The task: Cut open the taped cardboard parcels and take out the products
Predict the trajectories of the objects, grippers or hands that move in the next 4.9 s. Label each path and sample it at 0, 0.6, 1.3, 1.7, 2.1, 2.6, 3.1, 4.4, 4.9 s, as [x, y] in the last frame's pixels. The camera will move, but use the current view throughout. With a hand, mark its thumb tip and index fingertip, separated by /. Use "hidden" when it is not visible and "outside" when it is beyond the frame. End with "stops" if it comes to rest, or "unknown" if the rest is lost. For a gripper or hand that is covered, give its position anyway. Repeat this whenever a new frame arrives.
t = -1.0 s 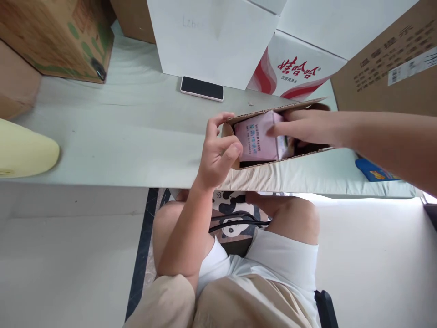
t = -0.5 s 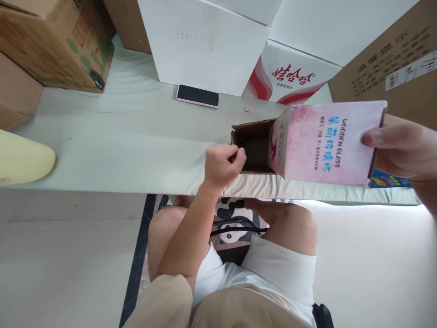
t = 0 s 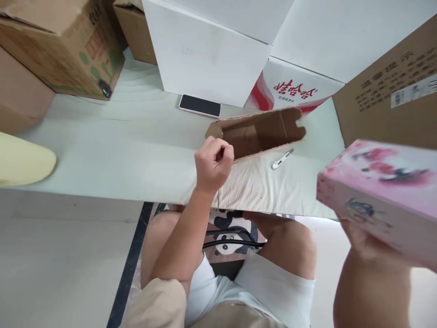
open plain brown cardboard box: [258, 134] [239, 117] [239, 117] [239, 117] [239, 117] [239, 117] [239, 117] hidden [339, 127]
pink product box: [382, 196] [294, 208] [314, 186] [326, 98] [333, 134] [325, 136] [319, 111] [320, 104] hidden
left hand: [231, 144]/[227, 161] [273, 194]/[273, 167] [296, 204]/[278, 167] [324, 100]/[305, 94] [302, 163]/[293, 149] [271, 192]/[267, 194] [270, 185]/[270, 189] [265, 196]/[264, 197] [264, 199]/[262, 198]
right hand: [344, 193]/[344, 172] [323, 214]/[290, 195] [299, 197]/[286, 181] [329, 102]/[313, 107] [337, 137]/[322, 139] [332, 137]/[332, 141] [325, 114]/[324, 112] unknown

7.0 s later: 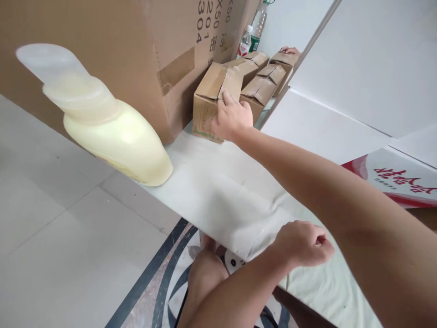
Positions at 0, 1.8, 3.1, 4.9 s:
cardboard parcel with green print: [217, 100] [316, 215] [351, 225] [420, 279]
left hand: [326, 250]/[321, 251] [337, 236]/[318, 216] [335, 232]/[334, 204] [385, 268]/[361, 226]
right hand: [213, 119]/[214, 106] [427, 261]/[418, 285] outside unknown

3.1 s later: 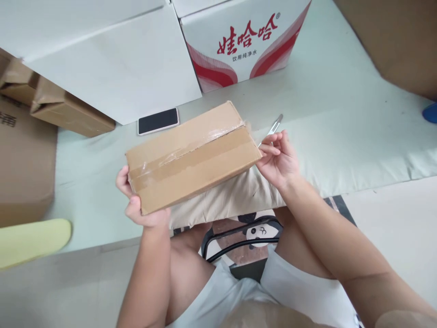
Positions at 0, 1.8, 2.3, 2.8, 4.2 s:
cardboard parcel with green print: [191, 157] [191, 184] [188, 178] [196, 175] hidden
white utility knife: [274, 127] hidden [181, 193] [200, 191] [190, 210]
left hand: [133, 199]/[126, 172] [169, 198]/[169, 164] [171, 198]/[169, 166] [174, 196]/[170, 164] unknown

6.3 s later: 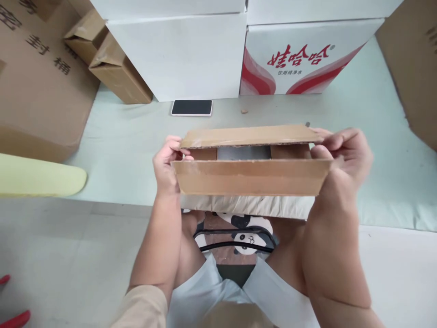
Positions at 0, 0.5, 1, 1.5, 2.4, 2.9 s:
cardboard parcel with green print: [249, 162] [252, 177] [255, 171] [260, 174] [230, 175] [232, 170]
left hand: [195, 158]/[188, 160] [205, 188]/[216, 176] [181, 202]/[189, 169] [209, 192]/[209, 178] [212, 193]/[214, 176] [210, 187]/[212, 172]
right hand: [308, 146]/[322, 152] [284, 181]/[276, 180] [347, 161]/[325, 177] [333, 171]/[321, 167] unknown

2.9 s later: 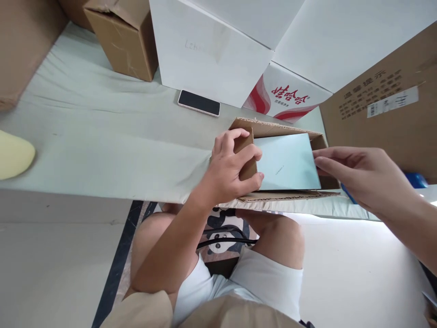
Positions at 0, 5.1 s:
cardboard parcel with green print: [283, 162] [298, 129]
left hand: [258, 175]/[257, 164] [225, 150]/[221, 158]

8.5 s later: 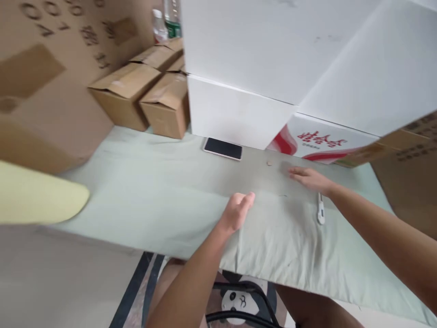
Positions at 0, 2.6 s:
white utility knife: [320, 209] outside
narrow taped brown parcel: [167, 104] [296, 223]
left hand: [254, 191]/[240, 208] [268, 200]/[269, 189]

